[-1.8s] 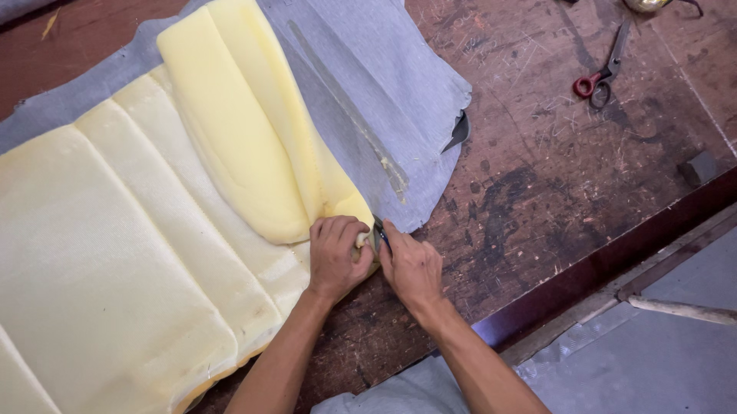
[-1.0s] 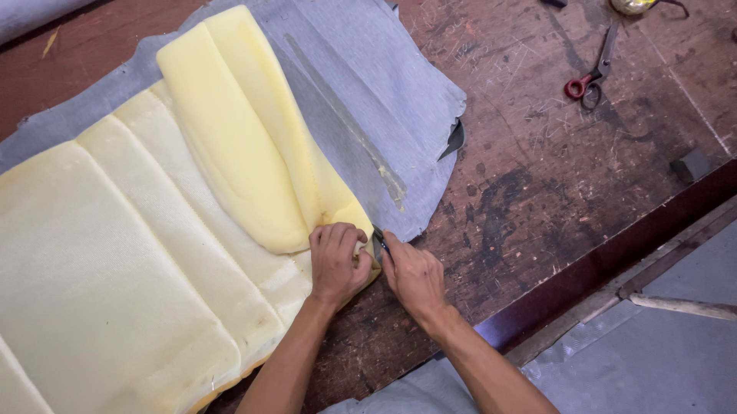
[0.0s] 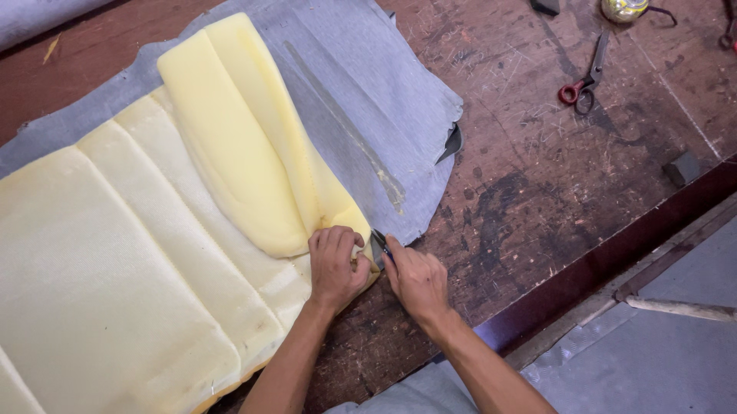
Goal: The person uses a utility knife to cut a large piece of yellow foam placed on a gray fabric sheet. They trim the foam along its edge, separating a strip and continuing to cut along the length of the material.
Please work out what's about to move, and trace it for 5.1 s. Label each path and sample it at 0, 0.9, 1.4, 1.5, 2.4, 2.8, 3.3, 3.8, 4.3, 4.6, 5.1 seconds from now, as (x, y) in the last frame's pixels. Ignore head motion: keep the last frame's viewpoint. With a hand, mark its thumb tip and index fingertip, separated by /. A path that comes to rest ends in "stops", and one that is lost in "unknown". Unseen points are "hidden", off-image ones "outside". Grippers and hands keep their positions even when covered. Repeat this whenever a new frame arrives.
blue-handled thread snips: (383, 245) (380, 240) (382, 239) (381, 237) (378, 234) (381, 233) (378, 231) (383, 236) (406, 231) (381, 240) (387, 252)
left hand: (358, 255)/(358, 243) (358, 255)/(357, 244) (356, 256)/(356, 246) (356, 256)/(356, 246) (354, 257)/(353, 247) (354, 257)/(353, 248) (357, 258)/(356, 248) (346, 247)/(351, 238) (363, 233)/(356, 223) stops
right hand: (384, 256)/(388, 238) (380, 248)/(384, 231) (383, 249)/(388, 229) (382, 248)/(387, 228) (377, 242)/(382, 226) (381, 242)/(386, 224) (378, 241)/(383, 224) (382, 242)/(386, 222) (414, 241)/(406, 227) (395, 251)/(381, 246) (399, 250)/(379, 260)

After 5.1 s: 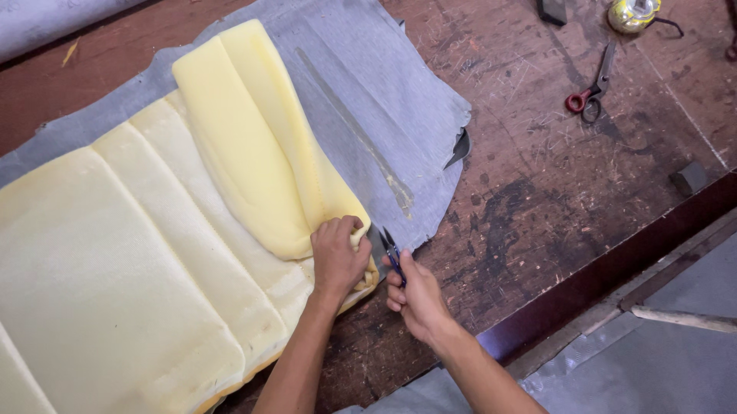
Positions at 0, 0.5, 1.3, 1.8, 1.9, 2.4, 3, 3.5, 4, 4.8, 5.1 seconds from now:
yellow foam sheet: (190, 240) (186, 238) (184, 235) (187, 237) (187, 237) (190, 238) (192, 226) (201, 226) (197, 217) (203, 222) (207, 223)
blue-handled thread snips: (393, 254) (386, 246) (380, 237) (373, 232) (372, 229) (369, 226) (357, 206) (351, 191) stops
left hand: (365, 237)/(359, 227) (364, 239)/(358, 228) (363, 243)/(358, 235) (363, 248)/(358, 243) (363, 251)/(357, 246) (340, 245)/(333, 245) (350, 255)/(341, 252) (347, 256)/(340, 255) (339, 216)/(331, 201) (341, 199)/(337, 203) (336, 198)/(328, 204)
right hand: (405, 252)/(385, 262) (395, 245)/(382, 253) (389, 238)/(377, 247) (382, 228)/(371, 238) (380, 224)/(370, 235) (382, 225)/(366, 237) (368, 203)/(359, 217) (360, 186)/(352, 199) (355, 186)/(344, 199) (356, 183)/(348, 197) (363, 186)/(351, 200)

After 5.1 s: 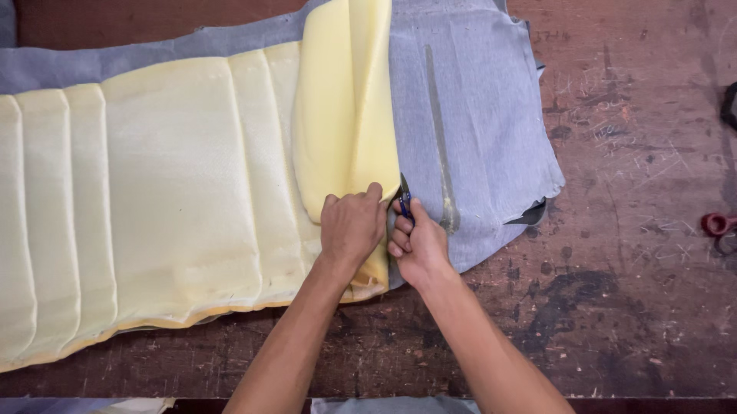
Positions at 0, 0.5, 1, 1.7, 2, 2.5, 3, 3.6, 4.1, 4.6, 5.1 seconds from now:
yellow foam sheet: (261, 175) (257, 171) (254, 167) stops
gray fabric sheet: (458, 137) (458, 137) (458, 137) (458, 137) (458, 137) (458, 137) (436, 127) stops
blue-handled thread snips: (405, 201) (402, 200) (397, 183) (391, 181) (392, 188) (420, 184) (397, 184) (387, 191) (385, 176) stops
left hand: (384, 202)/(374, 204) (382, 207)/(373, 208) (378, 205)/(369, 208) (369, 207)/(360, 205) (362, 200)/(354, 197) (380, 181)/(376, 168) (368, 181)/(368, 170) (369, 186)/(368, 173) stops
right hand: (417, 201)/(399, 209) (412, 202)/(396, 210) (408, 182)/(391, 191) (401, 178)/(385, 187) (403, 187)/(387, 194) (431, 186)/(408, 188) (409, 189)/(390, 195) (396, 188)/(382, 199) (396, 176)/(378, 185) (395, 179)/(376, 187) (393, 182)/(375, 188)

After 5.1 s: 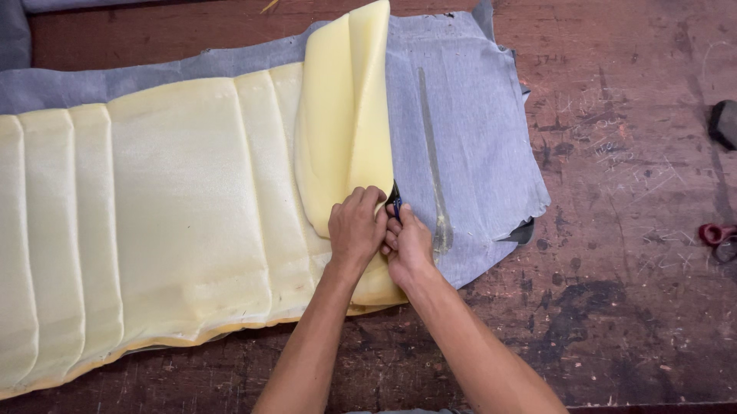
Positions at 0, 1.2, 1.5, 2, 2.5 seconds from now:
yellow foam sheet: (271, 193) (273, 211) stops
gray fabric sheet: (451, 159) (468, 183) stops
blue-handled thread snips: (397, 202) (426, 221) (424, 219) (425, 228) (419, 217)
left hand: (383, 209)/(380, 199) (396, 236)/(394, 214) (400, 220)/(400, 212) stops
right hand: (406, 206)/(389, 211) (430, 227)/(434, 213) (421, 231)/(436, 197) (420, 232)/(431, 206) (417, 221)/(426, 203)

